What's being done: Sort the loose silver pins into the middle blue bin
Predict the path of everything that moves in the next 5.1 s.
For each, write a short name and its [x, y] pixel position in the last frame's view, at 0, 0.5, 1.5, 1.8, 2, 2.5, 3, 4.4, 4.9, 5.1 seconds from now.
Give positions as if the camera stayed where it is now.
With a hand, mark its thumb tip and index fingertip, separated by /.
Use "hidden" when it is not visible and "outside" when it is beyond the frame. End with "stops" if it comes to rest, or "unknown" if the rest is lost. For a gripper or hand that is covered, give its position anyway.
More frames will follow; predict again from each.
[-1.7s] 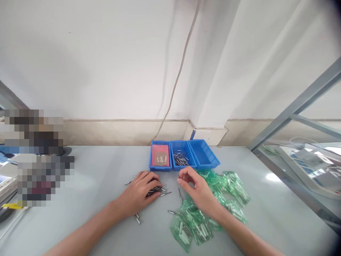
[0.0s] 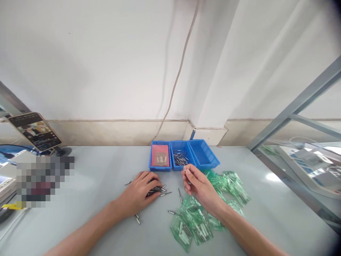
silver pin: [181, 196] [181, 196] [181, 196] [181, 196] [181, 196] [179, 194] [177, 193] [180, 183] [181, 178] [182, 178]
right hand: [186, 168]/[185, 175] [181, 173]/[185, 177] [179, 175]/[181, 178] [183, 170]/[186, 179] [189, 166]/[185, 166] [178, 192]/[184, 194] [179, 191]/[184, 197] [179, 183]/[186, 189] [181, 177]/[185, 184] [181, 177]/[185, 183]

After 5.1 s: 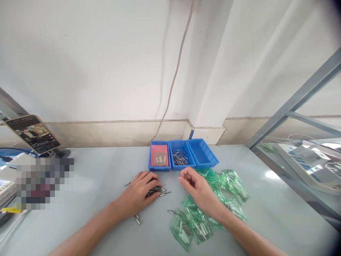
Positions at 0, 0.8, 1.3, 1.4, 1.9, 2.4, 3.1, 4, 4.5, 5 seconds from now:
silver pin: [181, 177] [174, 182] [175, 175] [174, 178] [175, 177] [176, 179] [173, 180] [178, 174] [178, 181] [176, 179]
right hand: [180, 177]/[184, 183] [176, 180]/[181, 184] [179, 174]/[182, 180] [177, 176]/[182, 181] [178, 175]/[181, 183] [179, 173]/[184, 187] [175, 182]/[184, 183] [176, 177]/[183, 180] [174, 183]/[182, 184] [176, 178]/[177, 182]

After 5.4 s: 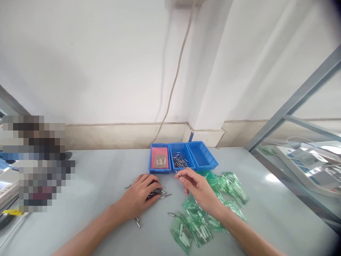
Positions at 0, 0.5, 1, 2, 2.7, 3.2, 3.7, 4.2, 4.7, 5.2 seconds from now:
silver pin: [177, 176] [177, 174] [178, 176] [186, 166] hidden hidden hidden hidden hidden hidden
silver pin: [166, 196] [166, 196] [166, 196] [166, 196] [166, 203] [171, 195] [171, 189] [178, 175] [178, 176] [182, 168]
right hand: [180, 176]/[177, 178] [181, 175]/[176, 179] [179, 179]/[178, 179] [187, 167]/[186, 176] [170, 201]/[170, 203] [173, 195]/[169, 193] [177, 188]/[173, 193] [182, 177]/[181, 180] [180, 176]/[180, 181] [185, 171]/[183, 172]

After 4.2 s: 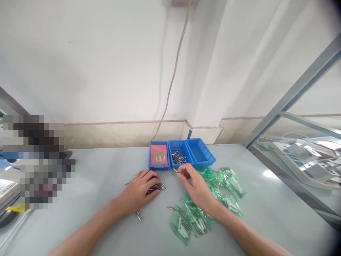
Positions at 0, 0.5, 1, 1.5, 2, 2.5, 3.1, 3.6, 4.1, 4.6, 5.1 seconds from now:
silver pin: [176, 171] [177, 172] [181, 164] [178, 168] [180, 164] [178, 167] [180, 166] hidden hidden hidden hidden
right hand: [180, 173]/[179, 175] [178, 172]/[179, 176] [183, 166]/[182, 168] [179, 171]/[183, 173] [183, 166]/[181, 172] [182, 169]/[184, 171] [183, 165]/[181, 174] [184, 164]/[187, 175] [171, 194]/[169, 194] [170, 198]/[164, 192] [170, 195]/[164, 191]

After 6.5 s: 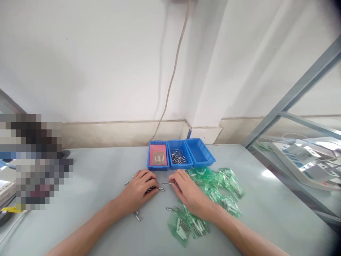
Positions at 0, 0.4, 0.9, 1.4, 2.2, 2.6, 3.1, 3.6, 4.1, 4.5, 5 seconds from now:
silver pin: [167, 183] [175, 180] [177, 173] [178, 175] [179, 174] stops
pile of silver pins: [149, 188] [149, 188] [149, 188] [149, 188] [149, 188] [147, 188] [144, 189] [152, 198] [158, 198] [164, 194] [163, 192]
left hand: [158, 188]/[158, 190] [157, 188]/[157, 189] [156, 185]/[156, 186] [155, 184]/[155, 185] [157, 188]/[158, 183] [151, 210]/[155, 181] [140, 220]/[146, 175] [155, 225]/[159, 182] [163, 223]/[170, 186] [171, 206]/[174, 188] [168, 204]/[172, 203]
right hand: [174, 184]/[170, 185] [182, 172]/[175, 171] [180, 174]/[178, 175] [180, 176]/[177, 178] [180, 175]/[180, 176] [180, 175]/[179, 177] [180, 173]/[180, 176] [180, 172]/[180, 175] [180, 171]/[181, 173] [180, 172]/[181, 175] [181, 173]/[184, 180]

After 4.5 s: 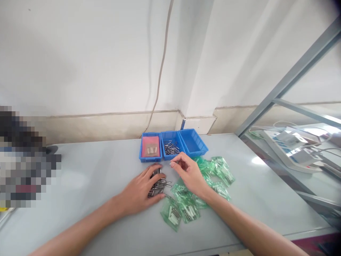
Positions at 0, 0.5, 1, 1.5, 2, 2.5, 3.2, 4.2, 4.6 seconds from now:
silver pin: [172, 163] [173, 163] [173, 165] [173, 164] [176, 160] stops
left hand: [163, 195]/[167, 178] [161, 194]/[165, 192] [159, 191]/[163, 190] [160, 194]/[172, 194] [162, 194]/[165, 185] [163, 194]/[162, 178] [161, 192]/[165, 184] [160, 192]/[164, 183] [161, 193]/[165, 180]
right hand: [172, 162]/[174, 166] [173, 163]/[177, 170] [173, 164]/[179, 173] [174, 163]/[182, 172] [176, 159]/[181, 168] [175, 158]/[175, 162] [175, 158]/[174, 157] [177, 156]/[175, 154] [176, 157]/[175, 161]

